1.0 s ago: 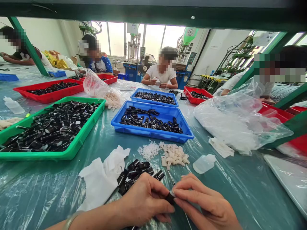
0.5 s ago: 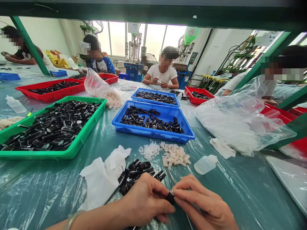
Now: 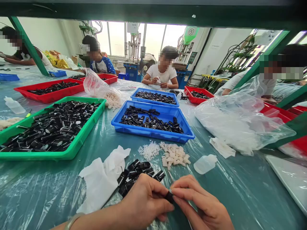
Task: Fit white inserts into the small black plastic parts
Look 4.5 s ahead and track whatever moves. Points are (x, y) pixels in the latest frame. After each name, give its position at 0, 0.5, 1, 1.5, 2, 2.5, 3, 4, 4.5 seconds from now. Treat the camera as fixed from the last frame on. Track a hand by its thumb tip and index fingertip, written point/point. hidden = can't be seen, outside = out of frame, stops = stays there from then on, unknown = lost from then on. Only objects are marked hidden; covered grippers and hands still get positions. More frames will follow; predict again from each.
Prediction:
small black plastic part: (170, 197) (173, 192) (130, 129) hidden hidden hidden hidden hidden hidden
small black plastic part: (159, 176) (159, 176) (159, 176) (159, 176) (161, 182) (173, 189) (175, 198) (168, 182) (169, 182)
metal tweezers: (173, 181) (173, 181) (173, 181) (173, 181) (173, 181) (173, 181) (173, 181) (181, 189) (184, 191)
left hand: (174, 207)/(170, 213) (180, 206)/(176, 206) (135, 134)/(135, 137) unknown
right hand: (177, 197)/(170, 198) (182, 193)/(175, 182) unknown

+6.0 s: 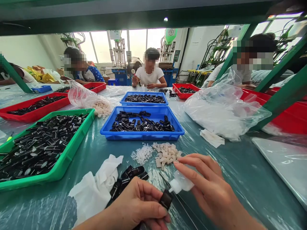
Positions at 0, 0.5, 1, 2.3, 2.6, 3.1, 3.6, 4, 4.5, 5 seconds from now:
small black plastic part: (166, 200) (168, 204) (168, 205) (167, 206) (167, 206) (167, 207) (167, 207) (168, 208) stops
translucent glue bottle: (182, 181) (181, 185) (182, 185) (183, 189) (184, 189) (184, 191) (185, 192) (184, 192) (182, 191) (182, 190)
left hand: (169, 212)/(171, 214) (170, 217)/(171, 222) (169, 218)/(171, 224) (167, 219)/(171, 220) (167, 219)/(170, 221) (167, 221)/(171, 221) (168, 220)/(172, 222) (168, 221)/(171, 225) stops
right hand: (195, 172)/(176, 167) (190, 175)/(173, 173) (191, 176)/(174, 175) (191, 177)/(175, 178) (191, 179)/(176, 179) (191, 181)/(177, 180) (193, 186)/(176, 182) (193, 186)/(176, 182) (193, 187)/(175, 181) (191, 185)/(175, 179)

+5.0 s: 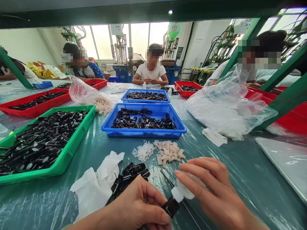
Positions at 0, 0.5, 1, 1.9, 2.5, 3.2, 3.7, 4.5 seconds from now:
small black plastic part: (171, 207) (171, 206) (170, 206) (167, 195) (154, 173) (155, 173) (158, 176) (164, 188)
translucent glue bottle: (185, 188) (186, 187) (187, 188) (185, 176) (199, 151) (198, 154) stops
left hand: (171, 220)/(174, 223) (171, 218)/(174, 221) (170, 218)/(175, 221) (171, 209)/(172, 210) (161, 179)/(160, 175) (161, 175)/(161, 175) (161, 178)/(163, 178) (169, 197)/(170, 193)
right hand: (194, 183)/(178, 177) (193, 178)/(178, 175) (194, 179)/(179, 178) (194, 170)/(180, 164) (188, 152)/(191, 148) (171, 174)/(159, 172) (173, 167)/(167, 170) (175, 170)/(169, 172)

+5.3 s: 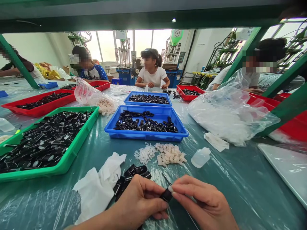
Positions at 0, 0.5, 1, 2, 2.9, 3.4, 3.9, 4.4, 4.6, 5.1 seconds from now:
small black plastic part: (166, 195) (165, 194) (165, 196) (167, 200) (166, 203) (166, 202) (166, 201) (166, 202) (166, 201) (166, 198)
small white insert: (170, 188) (169, 187) (168, 189) (170, 199) (170, 201) (169, 198) (170, 198) (170, 198) (170, 197) (169, 193)
left hand: (174, 206)/(176, 199) (170, 204)/(175, 203) (169, 208)/(174, 213) (174, 211)/(175, 203) (170, 222)/(171, 214) (170, 219)/(170, 215) (170, 214)/(172, 209) (169, 215)/(171, 210) (170, 215)/(173, 214) (170, 210)/(173, 210)
right hand: (175, 194)/(169, 197) (170, 192)/(164, 192) (172, 194)/(164, 199) (176, 193)/(168, 183) (148, 156)/(151, 157) (162, 160)/(160, 166) (174, 197)/(172, 199) (173, 200)/(164, 198) (174, 201)/(164, 196) (172, 200)/(163, 193)

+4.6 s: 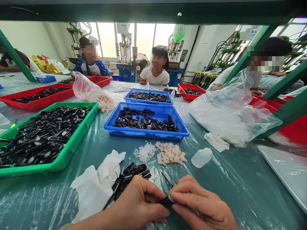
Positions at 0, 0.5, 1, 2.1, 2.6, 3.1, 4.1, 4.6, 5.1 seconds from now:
small black plastic part: (167, 201) (167, 198) (165, 198) (114, 129) hidden hidden hidden hidden hidden
small black plastic part: hidden hidden hidden outside (135, 229) (143, 224) (165, 195) (159, 192) (156, 189)
left hand: (170, 216)/(173, 215) (171, 211)/(174, 211) (170, 211)/(168, 211) (120, 134)/(119, 135) (49, 112)/(58, 112) (117, 132)/(118, 130) (167, 184)/(157, 203) (165, 179)/(158, 195) (163, 182)/(159, 188)

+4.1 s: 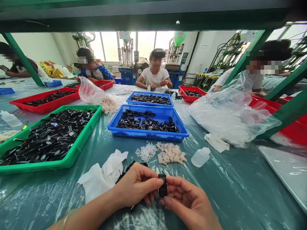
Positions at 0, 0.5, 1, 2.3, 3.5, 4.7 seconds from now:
small black plastic part: (163, 185) (157, 183) (155, 180) (167, 197) (164, 198) (163, 199)
translucent glue bottle: (201, 157) (201, 157) (201, 155) (184, 185) (186, 186) (186, 189)
left hand: (166, 179)/(157, 196) (164, 174)/(158, 189) (162, 177)/(158, 183) (169, 210)/(172, 209) (169, 211)/(169, 210) (168, 209)/(171, 208)
right hand: (165, 196)/(163, 181) (202, 155)/(222, 138) (193, 154)/(195, 147) (190, 178)/(174, 172) (192, 179)/(176, 175) (192, 182)/(176, 179)

